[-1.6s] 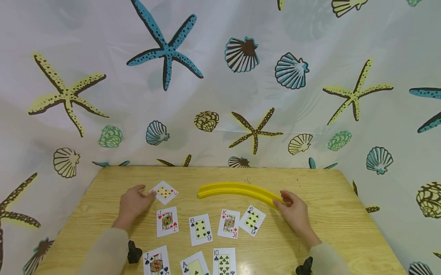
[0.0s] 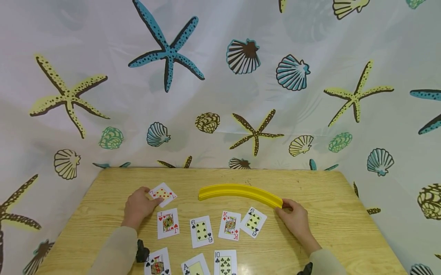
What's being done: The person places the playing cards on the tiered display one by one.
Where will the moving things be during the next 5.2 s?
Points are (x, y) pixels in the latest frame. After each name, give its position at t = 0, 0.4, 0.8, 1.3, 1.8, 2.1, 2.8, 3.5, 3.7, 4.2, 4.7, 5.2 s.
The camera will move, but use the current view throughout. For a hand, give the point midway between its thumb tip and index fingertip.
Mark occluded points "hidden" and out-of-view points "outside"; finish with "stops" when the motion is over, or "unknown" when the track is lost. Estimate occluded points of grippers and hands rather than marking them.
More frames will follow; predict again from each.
seven of diamonds playing card: (163, 194) (163, 195) (163, 193) (164, 183) (184, 177) (195, 177) (215, 178) (243, 181) (248, 182) (259, 186) (271, 189) (274, 188)
left hand: (151, 189) (150, 190) (147, 184) (151, 174) (170, 168) (181, 168) (199, 169) (225, 171) (231, 171) (241, 175) (251, 176) (255, 176)

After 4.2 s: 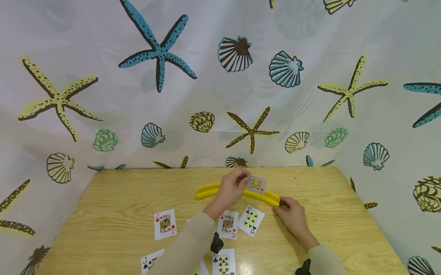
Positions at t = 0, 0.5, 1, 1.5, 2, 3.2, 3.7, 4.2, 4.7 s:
seven of diamonds playing card: (256, 184) (268, 187) stops
left hand: (237, 173) (248, 175) (251, 175) (251, 175) (250, 176) (224, 170) (201, 175) (183, 183) (165, 195)

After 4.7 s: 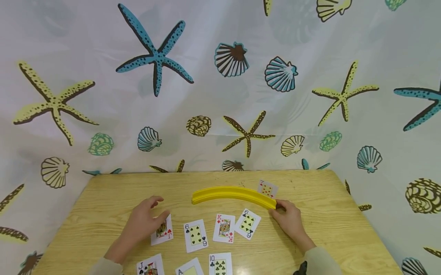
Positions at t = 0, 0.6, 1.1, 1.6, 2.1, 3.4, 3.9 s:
jack of hearts playing card: (163, 229) (163, 229) (161, 228) (161, 228) (160, 226) (165, 212) (175, 203)
left hand: (162, 198) (153, 210) (153, 216) (153, 217) (152, 214) (153, 198) (163, 192)

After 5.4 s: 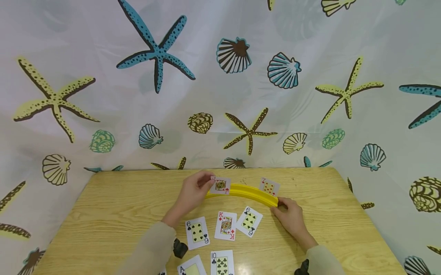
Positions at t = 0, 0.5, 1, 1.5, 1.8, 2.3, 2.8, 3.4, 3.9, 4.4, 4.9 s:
jack of hearts playing card: (220, 185) (228, 183) (236, 182) (242, 181) (244, 180) (248, 180) stops
left hand: (205, 175) (212, 172) (219, 173) (225, 172) (227, 171) (230, 171) (231, 172) (230, 172) (230, 172) (226, 171) (208, 176)

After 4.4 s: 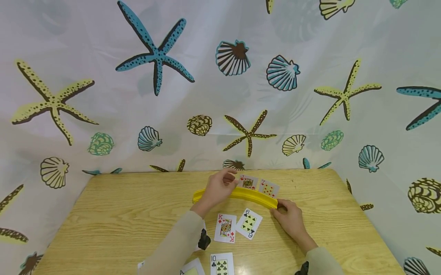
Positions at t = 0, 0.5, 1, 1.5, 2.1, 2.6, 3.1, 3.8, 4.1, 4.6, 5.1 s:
left hand: (225, 173) (207, 178) (196, 188) (186, 201) (183, 219) stops

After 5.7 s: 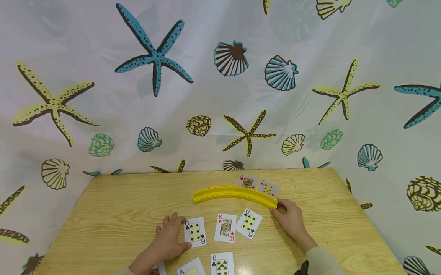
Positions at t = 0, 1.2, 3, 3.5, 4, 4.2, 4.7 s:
six of spades playing card: (194, 232) (194, 232) (196, 231) (199, 219) (209, 207) (215, 204) (223, 193)
left hand: (182, 221) (183, 223) (181, 213) (185, 204) (194, 196) (199, 193) (206, 184)

